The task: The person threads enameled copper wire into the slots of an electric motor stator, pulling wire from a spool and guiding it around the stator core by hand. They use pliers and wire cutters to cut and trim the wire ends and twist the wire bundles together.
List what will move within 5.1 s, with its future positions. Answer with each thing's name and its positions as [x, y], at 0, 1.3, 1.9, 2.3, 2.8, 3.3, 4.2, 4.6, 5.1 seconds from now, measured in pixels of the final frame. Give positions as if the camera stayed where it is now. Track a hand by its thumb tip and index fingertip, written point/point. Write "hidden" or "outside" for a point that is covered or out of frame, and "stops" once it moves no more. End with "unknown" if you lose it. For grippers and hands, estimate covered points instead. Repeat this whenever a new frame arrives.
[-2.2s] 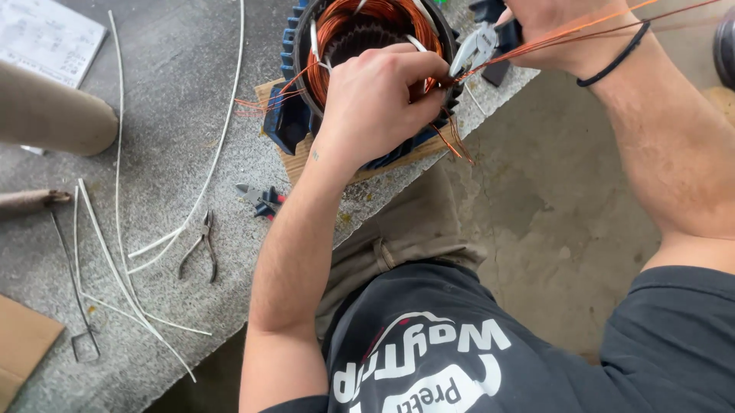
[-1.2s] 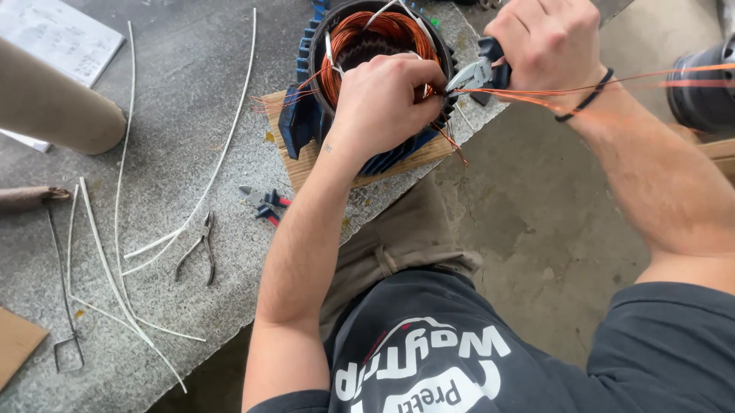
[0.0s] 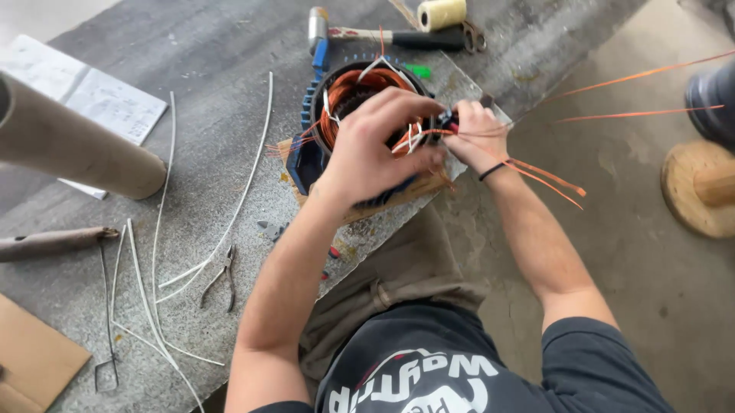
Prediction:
bundle of copper wire ends: [465, 134] [455, 89] [441, 65] [459, 64] [456, 72] [459, 68] [461, 47] [464, 25] [485, 27]
left hand: [442, 150]/[436, 113] [465, 106]/[471, 66] [437, 82]/[452, 39] [447, 76]/[464, 47] [449, 91]/[458, 57] [446, 96]/[448, 50] [458, 89]/[448, 61] [468, 53]/[464, 9] [474, 58]/[469, 36]
right hand: [444, 134]/[457, 116] [447, 104]/[449, 93] [443, 92]/[440, 83] [445, 92]/[444, 83] [443, 102]/[461, 58] [441, 101]/[460, 58] [449, 89]/[450, 74] [436, 97]/[443, 77] [440, 96]/[443, 75]

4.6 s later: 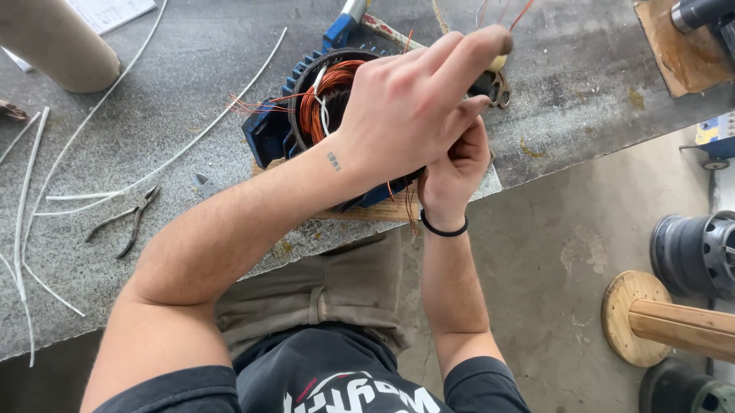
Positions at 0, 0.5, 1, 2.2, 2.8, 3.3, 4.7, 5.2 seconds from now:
bundle of copper wire ends: [488, 69] [508, 82] [459, 102] [481, 131] [440, 151] [478, 154] [479, 183] [492, 183]
left hand: [478, 102]/[492, 48] [480, 110]/[485, 83] [465, 72]/[462, 69] [437, 151]/[432, 150] [427, 156]/[420, 155] [431, 174]/[421, 170] [437, 180]/[436, 173] [437, 182]/[437, 174]
right hand: [430, 131]/[446, 113] [434, 131]/[447, 111] [460, 120]/[466, 112] [461, 153]/[468, 146] [457, 139]/[443, 129] [465, 161]/[478, 166] [484, 196]/[488, 182] [477, 234]/[499, 201]

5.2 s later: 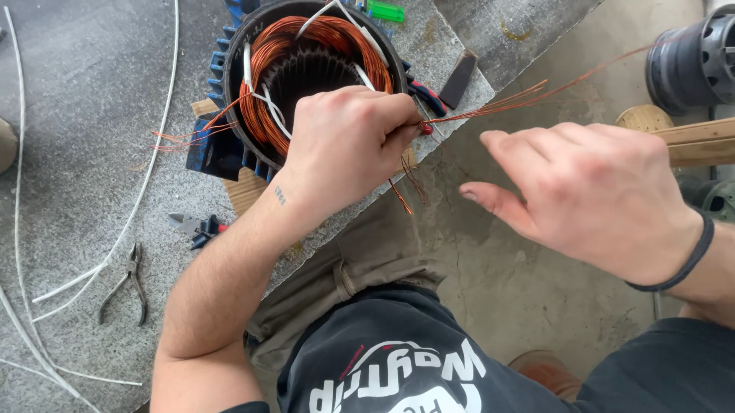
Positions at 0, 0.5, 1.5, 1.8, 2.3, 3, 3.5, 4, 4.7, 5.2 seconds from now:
bundle of copper wire ends: [477, 112] [471, 106] [430, 124] [421, 122] [428, 122] [440, 139] [429, 133] [428, 134] [409, 126] [424, 137]
left hand: [413, 132]/[410, 124] [414, 128]/[409, 118] [409, 129]/[408, 120] [407, 130]/[404, 123] [412, 131]/[399, 127] [407, 137]/[408, 125] [411, 138]/[407, 130] [406, 140]/[402, 133] [406, 130]/[418, 78] [397, 135]/[420, 98]
right hand: [477, 180]/[493, 135] [483, 167]/[521, 83] [446, 125]/[435, 114] [421, 123]/[432, 113] [436, 114]/[439, 102] [443, 153]/[427, 148] [455, 127]/[430, 119] [423, 138]/[439, 111] [432, 117]/[410, 115] [434, 150]/[414, 149]

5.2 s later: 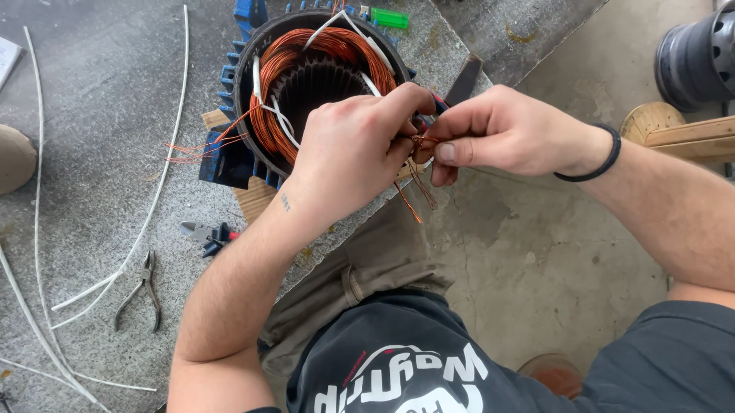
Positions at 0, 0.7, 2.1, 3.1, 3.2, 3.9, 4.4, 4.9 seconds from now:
bundle of copper wire ends: [434, 140] [436, 149] [449, 145] [440, 154] [442, 154] [433, 135] [423, 140] [438, 143]
left hand: [408, 138]/[431, 102] [416, 135]/[429, 111] [413, 138]/[436, 92] [419, 139]/[435, 101] [416, 139]/[432, 96] [416, 137]/[439, 84] [408, 142]/[438, 84] [424, 143]/[429, 115]
right hand: [444, 153]/[424, 152] [453, 132]/[444, 126] [435, 141]/[434, 126] [454, 139]/[447, 122] [440, 135]/[442, 107] [438, 129]/[450, 131] [445, 126]/[434, 119] [441, 147]/[433, 153]

